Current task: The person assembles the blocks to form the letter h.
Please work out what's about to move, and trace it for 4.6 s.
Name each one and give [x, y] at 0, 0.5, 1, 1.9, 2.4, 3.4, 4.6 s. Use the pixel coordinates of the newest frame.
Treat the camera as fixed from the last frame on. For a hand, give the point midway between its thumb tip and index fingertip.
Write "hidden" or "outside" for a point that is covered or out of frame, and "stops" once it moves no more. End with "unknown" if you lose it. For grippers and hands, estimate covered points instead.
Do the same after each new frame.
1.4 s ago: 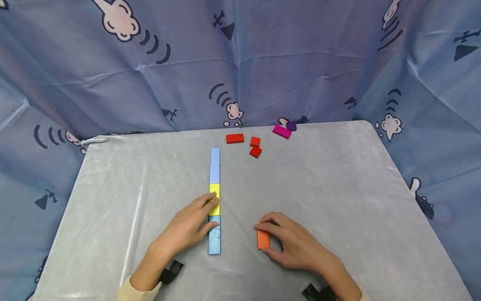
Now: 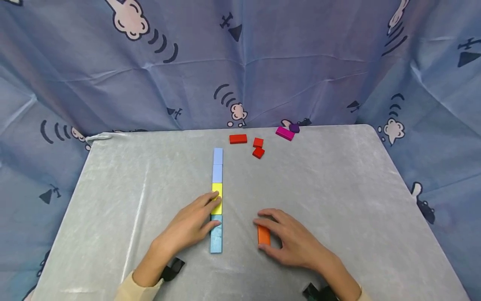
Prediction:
right hand: [264, 234] [260, 213] [250, 187] [248, 159] [259, 155] [272, 149] [284, 136]

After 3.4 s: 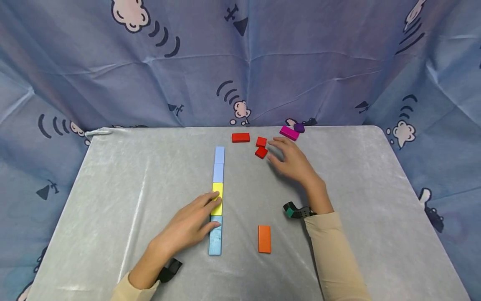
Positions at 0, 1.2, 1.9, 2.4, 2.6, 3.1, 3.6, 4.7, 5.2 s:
magenta rectangular block: [289, 133] [287, 133] [283, 142] [279, 149] [279, 149] [275, 160] [271, 179] [265, 208] [264, 210]
right hand: [276, 150] [289, 136] [287, 143] [287, 148] [286, 148] [282, 161] [278, 179] [270, 211] [270, 214]

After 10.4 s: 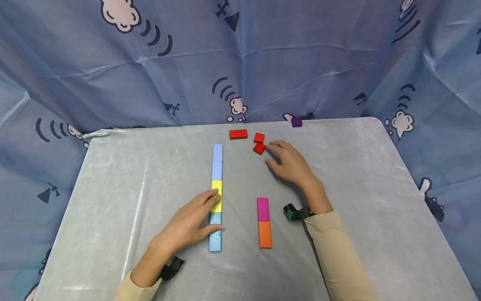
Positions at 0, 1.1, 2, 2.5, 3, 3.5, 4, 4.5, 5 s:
small red square block: [259, 149] [257, 149] [257, 159] [258, 162] [257, 171] [261, 184] [261, 190] stops
right hand: [274, 152] [263, 156] [261, 159] [265, 161] [264, 170] [267, 184] [268, 190] [269, 192] [268, 195]

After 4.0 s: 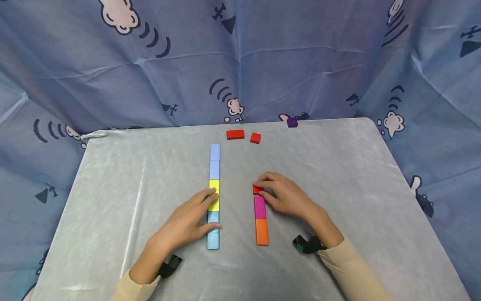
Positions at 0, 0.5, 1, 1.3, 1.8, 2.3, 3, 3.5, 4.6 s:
right hand: [265, 189] [265, 191] [265, 194] [265, 197] [263, 211] [264, 215] stops

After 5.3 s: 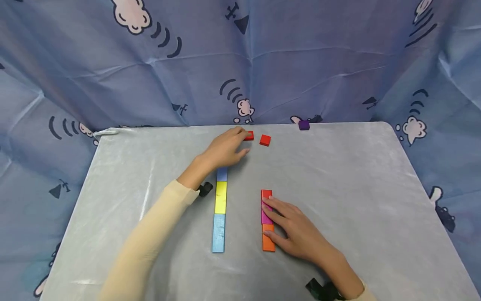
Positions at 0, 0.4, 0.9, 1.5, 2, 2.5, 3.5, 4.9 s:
red rectangular block: [247, 135] [248, 137] [250, 137] [250, 147] [249, 149] [249, 159] [245, 180] [242, 181]
left hand: [258, 144] [263, 137] [261, 138] [261, 145] [259, 149] [261, 160] [254, 178] [252, 181]

